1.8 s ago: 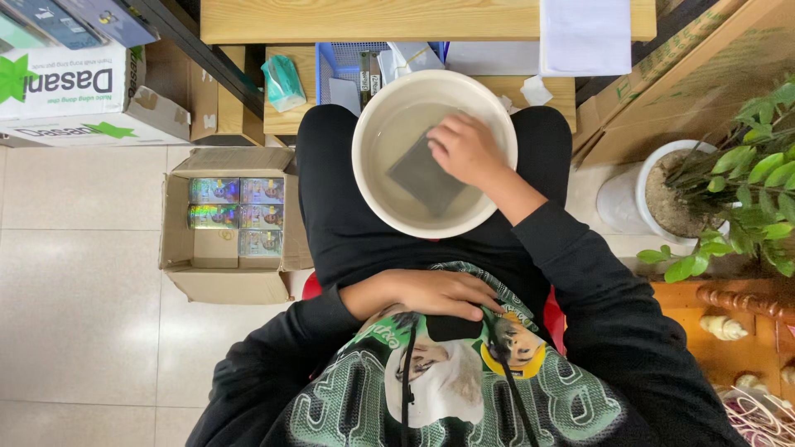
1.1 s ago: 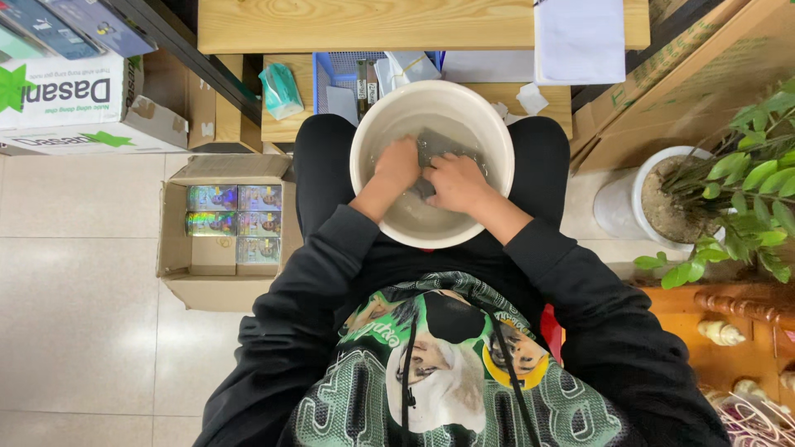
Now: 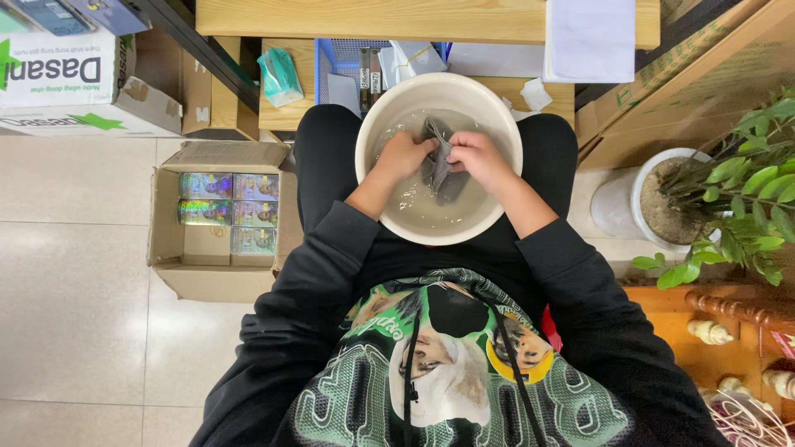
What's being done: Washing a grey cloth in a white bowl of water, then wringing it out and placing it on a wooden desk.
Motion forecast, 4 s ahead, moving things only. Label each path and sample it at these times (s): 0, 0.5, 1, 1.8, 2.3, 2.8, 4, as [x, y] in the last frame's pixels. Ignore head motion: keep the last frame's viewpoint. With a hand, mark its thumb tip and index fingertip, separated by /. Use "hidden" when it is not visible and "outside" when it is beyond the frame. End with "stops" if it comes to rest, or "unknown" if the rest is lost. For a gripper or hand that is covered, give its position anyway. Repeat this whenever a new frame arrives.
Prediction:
left hand: [439, 144]/[428, 152] [443, 145]/[444, 152] [406, 123]/[411, 133] [413, 122]/[415, 125] [431, 110]/[441, 124] [432, 141]/[407, 132] [446, 124]/[450, 144]
right hand: [444, 158]/[441, 153] [438, 160]/[435, 156] [481, 129]/[479, 126] [456, 135]/[458, 140] [435, 123]/[428, 140] [435, 143]/[449, 132] [419, 135]/[411, 155]

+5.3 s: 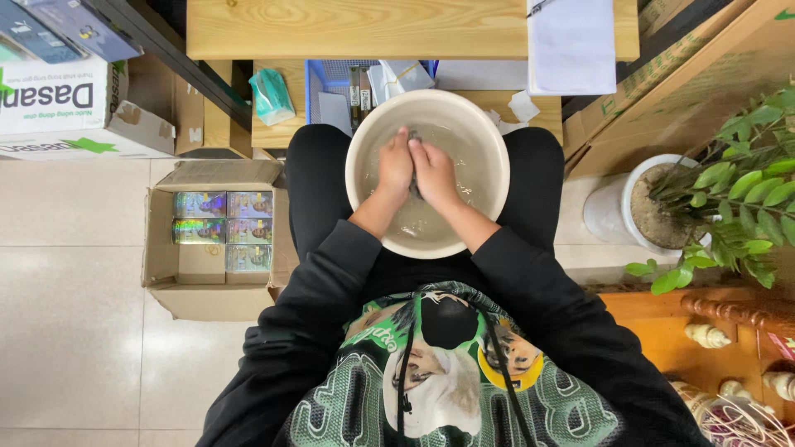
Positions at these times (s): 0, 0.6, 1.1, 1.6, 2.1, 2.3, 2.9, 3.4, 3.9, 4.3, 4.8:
grey cloth: [414, 168] [420, 173] [422, 168] [429, 165] [421, 182] [424, 163] [429, 166] [423, 177] [428, 177] [428, 149] [431, 154]
left hand: [407, 130]/[422, 146] [417, 130]/[422, 147] [407, 139]/[403, 149] [432, 137]/[433, 160] [416, 128]/[421, 144] [422, 130]/[403, 143] [438, 136]/[426, 147] [424, 131]/[425, 145] [428, 138]/[437, 155] [419, 151]/[408, 146] [417, 131]/[412, 146]
right hand: [411, 142]/[405, 156] [420, 136]/[410, 151] [432, 138]/[434, 156] [415, 141]/[408, 154] [418, 142]/[408, 159] [426, 145]/[438, 156] [440, 126]/[431, 139] [424, 141]/[416, 154] [419, 146]/[412, 166] [435, 153]/[450, 149] [454, 124]/[451, 137]

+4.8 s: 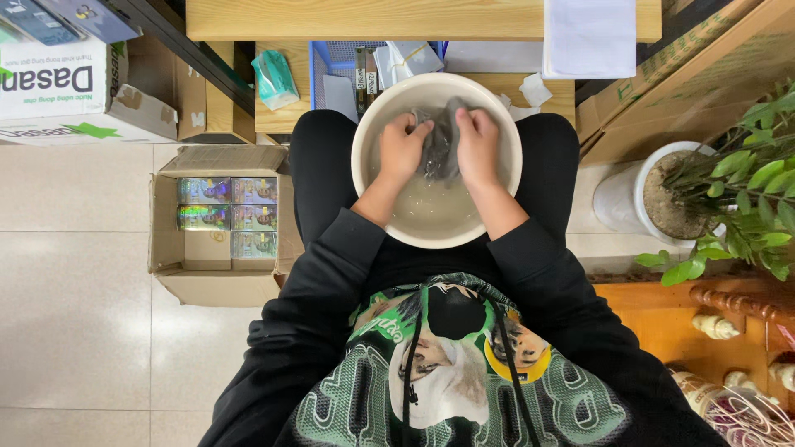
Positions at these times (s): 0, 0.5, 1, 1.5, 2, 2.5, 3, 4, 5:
grey cloth: [440, 143] [435, 160] [432, 146] [431, 154] [431, 172] [425, 146] [435, 140] [429, 155] [437, 144]
left hand: [426, 119]/[420, 134] [431, 117]/[445, 134] [432, 109]/[436, 123] [422, 130]/[415, 139] [430, 134]/[440, 150] [419, 123]/[436, 142] [438, 131]/[415, 137] [433, 124]/[440, 139] [425, 128]/[411, 129]
right hand: [463, 112]/[460, 126] [439, 110]/[435, 130] [444, 115]/[449, 129] [438, 131]/[445, 144] [424, 130]/[423, 149] [426, 133]/[420, 148] [440, 136]/[457, 132] [442, 111]/[433, 126] [449, 123]/[460, 130]

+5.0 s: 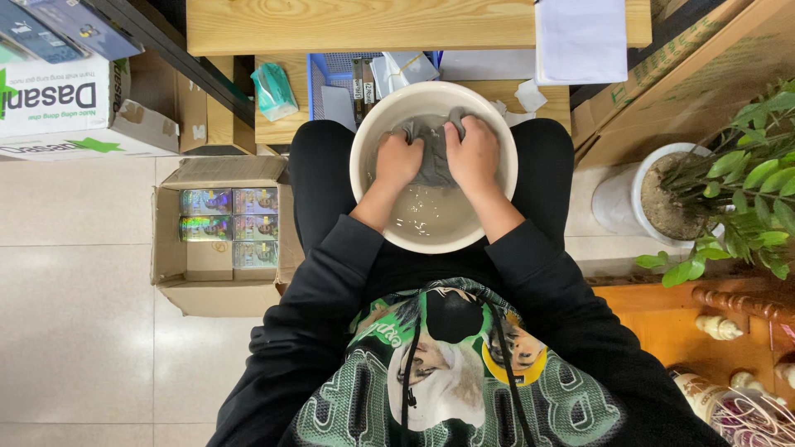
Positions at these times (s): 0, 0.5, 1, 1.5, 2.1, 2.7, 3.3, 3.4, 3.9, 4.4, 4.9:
grey cloth: [434, 149] [429, 153] [449, 123] [440, 134] [427, 152] [428, 155] [431, 159] [426, 160] [428, 148] [435, 157] [437, 156]
left hand: [421, 133]/[408, 135] [422, 164]/[409, 161] [419, 153]/[417, 163] [406, 115]/[415, 127] [431, 151]/[405, 138] [417, 128]/[405, 132] [425, 129]/[438, 140] [419, 123]/[429, 135] [421, 129]/[402, 129] [423, 134]/[413, 139] [438, 122]/[446, 141]
right hand: [445, 128]/[457, 135] [437, 150]/[442, 143] [457, 84]/[459, 93] [439, 114]/[442, 105] [443, 142]/[439, 133] [442, 121]/[446, 137] [436, 131]/[434, 148] [424, 134]/[425, 152] [439, 139]/[449, 135] [442, 124]/[444, 138] [439, 110]/[431, 129]

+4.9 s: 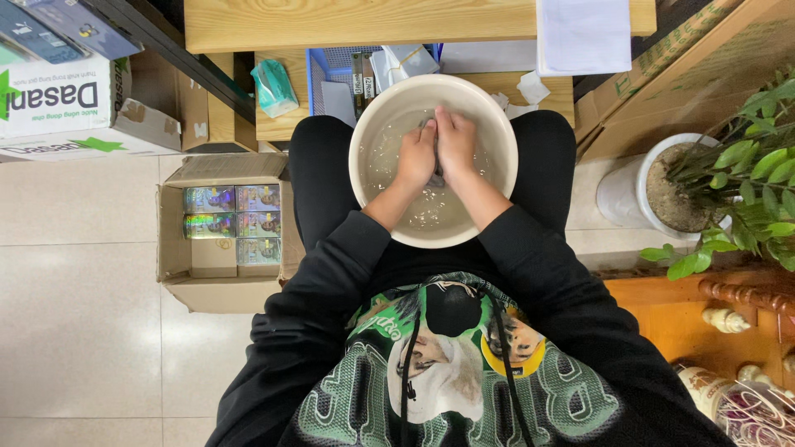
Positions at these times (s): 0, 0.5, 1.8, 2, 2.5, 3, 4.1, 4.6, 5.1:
grey cloth: [436, 151] [424, 165] [431, 169] [427, 165] [430, 170] [431, 160] [428, 161] [436, 141] [446, 141]
left hand: [437, 117]/[445, 136] [423, 114]/[432, 133] [422, 113]/[436, 128] [426, 115]/[437, 128] [423, 117]/[430, 127] [420, 158]/[416, 152] [424, 111]/[436, 115] [427, 143]/[431, 136] [431, 158]/[427, 135]
right hand: [438, 104]/[429, 124] [421, 122]/[414, 140] [424, 128]/[422, 142] [442, 107]/[435, 117] [424, 124]/[420, 135] [437, 152]/[449, 145] [426, 115]/[420, 122] [440, 101]/[468, 131] [454, 96]/[482, 124]

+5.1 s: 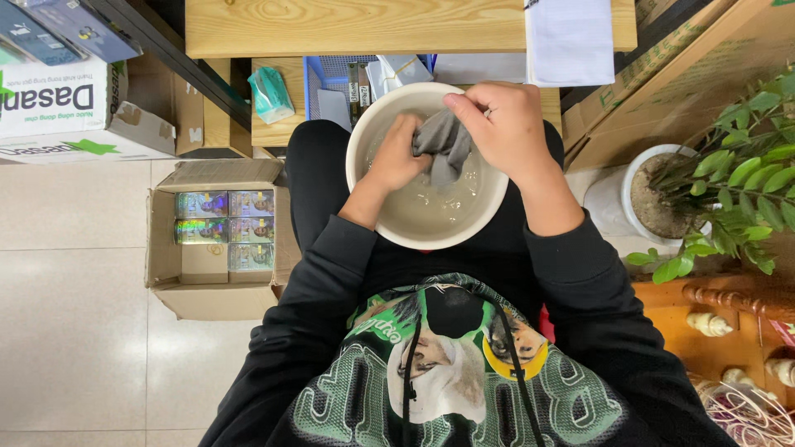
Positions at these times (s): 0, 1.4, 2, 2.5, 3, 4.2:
grey cloth: [442, 145] [433, 168] [437, 150] [418, 175] [423, 169] [432, 129]
left hand: [427, 162]/[423, 140] [418, 140]/[419, 131] [401, 111]/[420, 118] [416, 130]/[420, 132] [414, 139]/[425, 133] [409, 122]/[421, 106]
right hand: [451, 101]/[477, 128] [456, 150]/[450, 145] [449, 124]/[461, 113] [418, 182]/[420, 172] [434, 141]/[434, 133] [474, 144]/[470, 136]

